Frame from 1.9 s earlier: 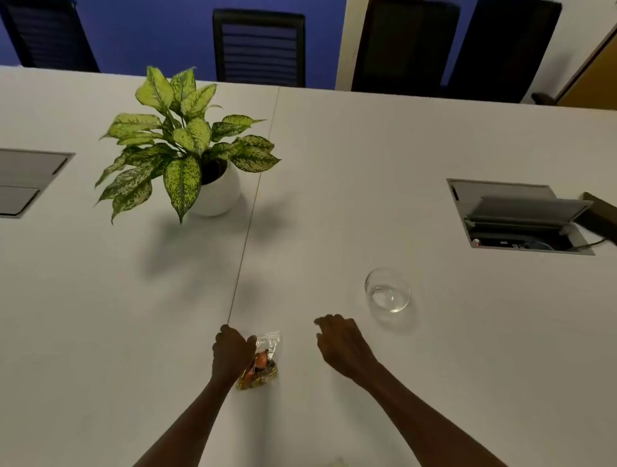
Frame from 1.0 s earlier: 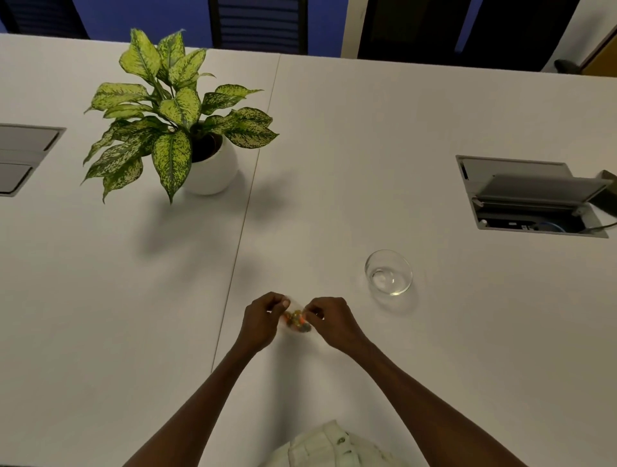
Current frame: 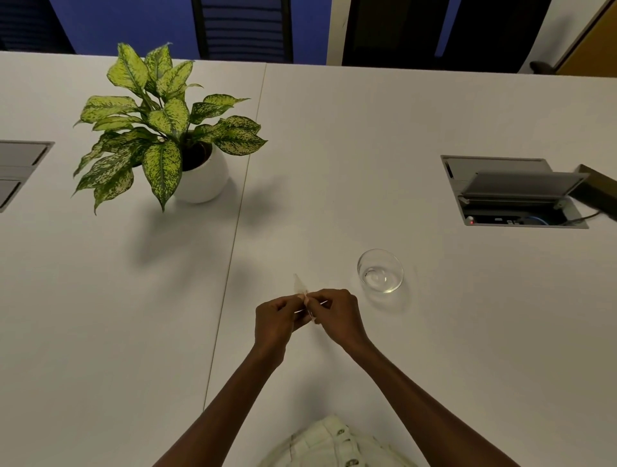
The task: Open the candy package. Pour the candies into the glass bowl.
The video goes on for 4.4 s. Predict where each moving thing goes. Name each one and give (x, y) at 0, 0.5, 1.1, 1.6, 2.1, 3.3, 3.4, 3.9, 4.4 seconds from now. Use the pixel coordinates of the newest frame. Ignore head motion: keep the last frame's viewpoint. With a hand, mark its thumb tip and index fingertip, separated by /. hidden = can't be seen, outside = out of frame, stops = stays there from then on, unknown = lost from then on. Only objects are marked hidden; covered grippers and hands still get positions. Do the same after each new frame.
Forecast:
clear plastic candy bag: (304, 295) (315, 296) (323, 288) (332, 285) (343, 286) (365, 279) (368, 278) (373, 275) (380, 275)
bunch of gold and orange wrapped candies: hidden hidden hidden (332, 284) (340, 284) (355, 280) (357, 280) (363, 275) (379, 272)
left hand: (301, 297)/(311, 297) (312, 292)/(318, 299) (318, 280)/(331, 290) (323, 280)/(326, 286) (331, 277)/(333, 283) (348, 278)/(353, 281) (349, 277)/(353, 280) (358, 268)/(358, 270) (364, 262)/(365, 265)
right hand: (309, 296)/(305, 299) (317, 293)/(317, 301) (327, 283)/(320, 289) (346, 280)/(353, 290) (361, 281)/(363, 272) (392, 267)/(388, 269) (397, 266)/(394, 270) (399, 274)/(397, 277) (400, 280)/(396, 280)

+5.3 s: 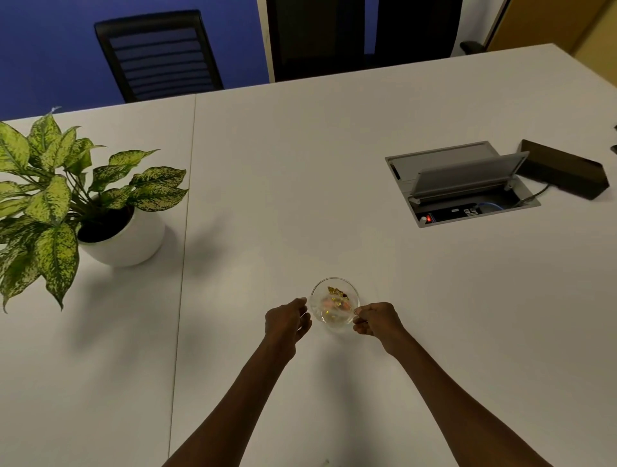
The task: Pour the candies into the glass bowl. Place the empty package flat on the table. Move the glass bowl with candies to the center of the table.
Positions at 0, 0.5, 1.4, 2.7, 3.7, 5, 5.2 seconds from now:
clear plastic candy bag: (334, 312) (320, 297) (292, 322) (220, 373) (219, 386) (210, 389) (210, 389)
left hand: (307, 302)/(306, 307) (292, 315)/(297, 315) (276, 320)/(269, 314) (198, 368)/(193, 366) (199, 395)/(196, 368) (282, 331)/(284, 318) (296, 319)/(296, 310)
right hand: (358, 314)/(355, 317) (320, 336)/(322, 322) (310, 323)/(309, 320) (245, 368)/(245, 361) (240, 394)/(234, 353) (326, 334)/(330, 319) (350, 321)/(353, 312)

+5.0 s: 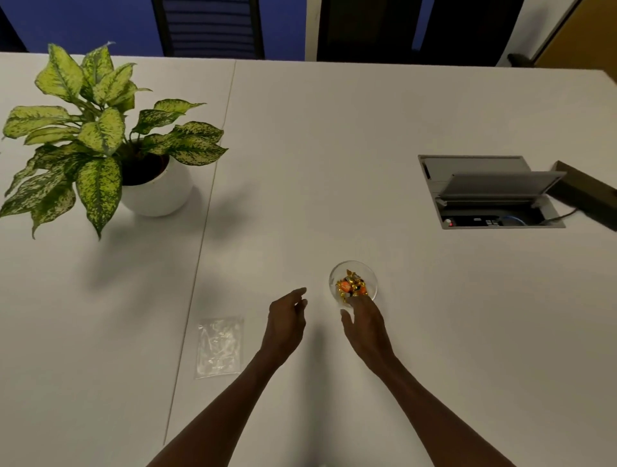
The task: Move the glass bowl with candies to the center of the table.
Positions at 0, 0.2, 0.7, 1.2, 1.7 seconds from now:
bunch of gold and orange wrapped candies: (351, 286) (351, 286) (354, 284) (347, 269) (322, 212)
small glass bowl: (353, 283) (353, 283) (354, 284) (347, 268) (321, 209)
left hand: (302, 302)/(304, 290) (316, 293)/(316, 285) (332, 280)/(336, 284) (325, 265)/(329, 273) (300, 207)/(304, 215)
right hand: (344, 312)/(349, 299) (368, 304)/(371, 296) (374, 288)/(378, 296) (369, 268)/(370, 282) (341, 207)/(343, 220)

